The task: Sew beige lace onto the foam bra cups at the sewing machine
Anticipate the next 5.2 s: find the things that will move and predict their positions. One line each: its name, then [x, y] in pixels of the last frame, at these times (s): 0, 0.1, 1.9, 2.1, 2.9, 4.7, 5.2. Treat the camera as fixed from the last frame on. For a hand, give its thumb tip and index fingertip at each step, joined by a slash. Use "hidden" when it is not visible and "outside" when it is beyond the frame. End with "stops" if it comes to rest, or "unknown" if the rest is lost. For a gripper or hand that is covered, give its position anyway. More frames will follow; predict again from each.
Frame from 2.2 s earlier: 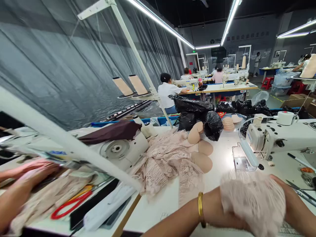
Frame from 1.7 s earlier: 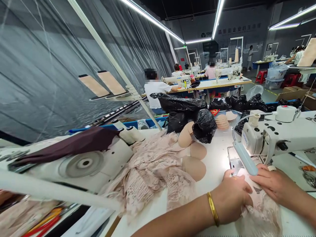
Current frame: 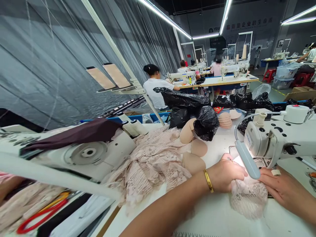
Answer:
beige foam cup with lace attached: [249, 192] [248, 191] [250, 183] [248, 181] [247, 179] [237, 157] [234, 154]
left hand: [237, 183]/[241, 185] [238, 182]/[243, 183] [235, 175]/[240, 179] [235, 174]/[240, 176] [236, 171]/[240, 175] [243, 172]/[240, 176] [207, 198]/[215, 185]

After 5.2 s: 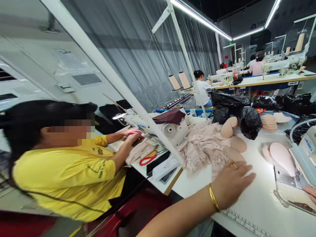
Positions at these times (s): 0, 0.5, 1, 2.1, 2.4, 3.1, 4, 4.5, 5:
beige lace piece: [220, 165] [269, 215] [276, 227] outside outside [259, 163] [259, 166] [256, 157] [254, 151]
beige foam bra cup: [234, 155] [234, 155] [234, 155] [270, 197] [271, 217] [287, 191] [294, 193] [290, 190] [288, 186]
left hand: [247, 184]/[255, 177] [242, 193]/[255, 201] [247, 181]/[249, 172] [266, 198]/[255, 184] [292, 230]/[280, 202] [281, 188]/[275, 189] [287, 191]/[286, 189] [287, 183]/[283, 180] unknown

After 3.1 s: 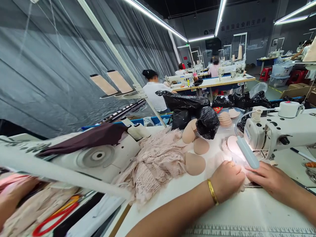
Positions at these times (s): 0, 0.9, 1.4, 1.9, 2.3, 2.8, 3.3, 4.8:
beige lace piece: [222, 161] [223, 164] [220, 157] [217, 152] [227, 182] [238, 191] [232, 185] [252, 202]
beige foam bra cup: [245, 179] [250, 178] [248, 176] [246, 174] [237, 186] [247, 195] [249, 191] [248, 180]
left hand: [241, 178]/[237, 182] [245, 179]/[244, 178] [244, 172]/[242, 169] unknown
right hand: [259, 177]/[247, 178] [262, 177]/[252, 178] [260, 173]/[250, 171] [257, 171]/[253, 175] [244, 186]/[243, 167] [256, 200]/[255, 176] [258, 189]/[258, 167] [261, 173]/[245, 169]

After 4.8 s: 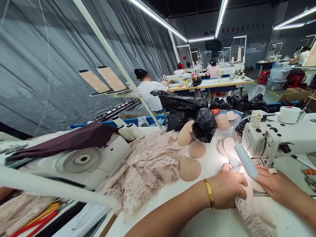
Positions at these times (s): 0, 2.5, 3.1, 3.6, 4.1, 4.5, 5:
beige lace piece: [249, 212] [248, 179] [248, 181] [249, 182] [249, 182] [250, 183] [242, 170]
beige foam bra cup: [246, 188] [246, 177] [248, 181] [249, 182] [249, 182] [250, 183] [244, 175]
left hand: [242, 208]/[240, 205] [241, 188]/[241, 179] [239, 184]/[239, 186] [239, 182]/[239, 187] [239, 181]/[238, 186] [241, 181]/[240, 186] [244, 187]/[243, 189]
right hand: [259, 180]/[243, 176] [266, 176]/[254, 169] [262, 177]/[255, 179] [263, 176]/[247, 170] [263, 175]/[252, 168] [263, 174]/[255, 168] [263, 185]/[256, 190]

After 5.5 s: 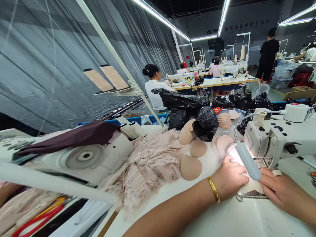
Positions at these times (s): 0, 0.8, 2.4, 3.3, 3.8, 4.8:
beige lace piece: [245, 175] [232, 157] hidden hidden hidden hidden
beige foam bra cup: [248, 180] [239, 159] hidden hidden hidden hidden
left hand: [241, 180]/[240, 184] [235, 176]/[230, 177] [159, 228]/[163, 221] unknown

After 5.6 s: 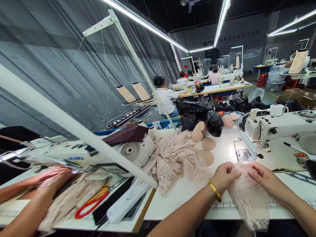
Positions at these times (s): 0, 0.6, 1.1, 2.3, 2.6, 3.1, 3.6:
beige lace piece: [249, 194] [243, 195] [242, 188] [228, 151] [223, 155] [221, 158] [221, 158]
beige foam bra cup: [205, 158] [205, 158] [208, 160] [236, 158] [246, 167] stops
left hand: [244, 174]/[234, 174] [242, 175]/[233, 171] [206, 153]/[209, 156] [230, 164]/[228, 169] [240, 168]/[239, 170] [244, 169]/[240, 168] [245, 168]/[245, 167]
right hand: [248, 171]/[244, 172] [250, 168]/[250, 175] [249, 164]/[249, 174] [253, 166]/[242, 165] [253, 166]/[245, 168] [257, 166]/[249, 169] [258, 167]/[251, 169]

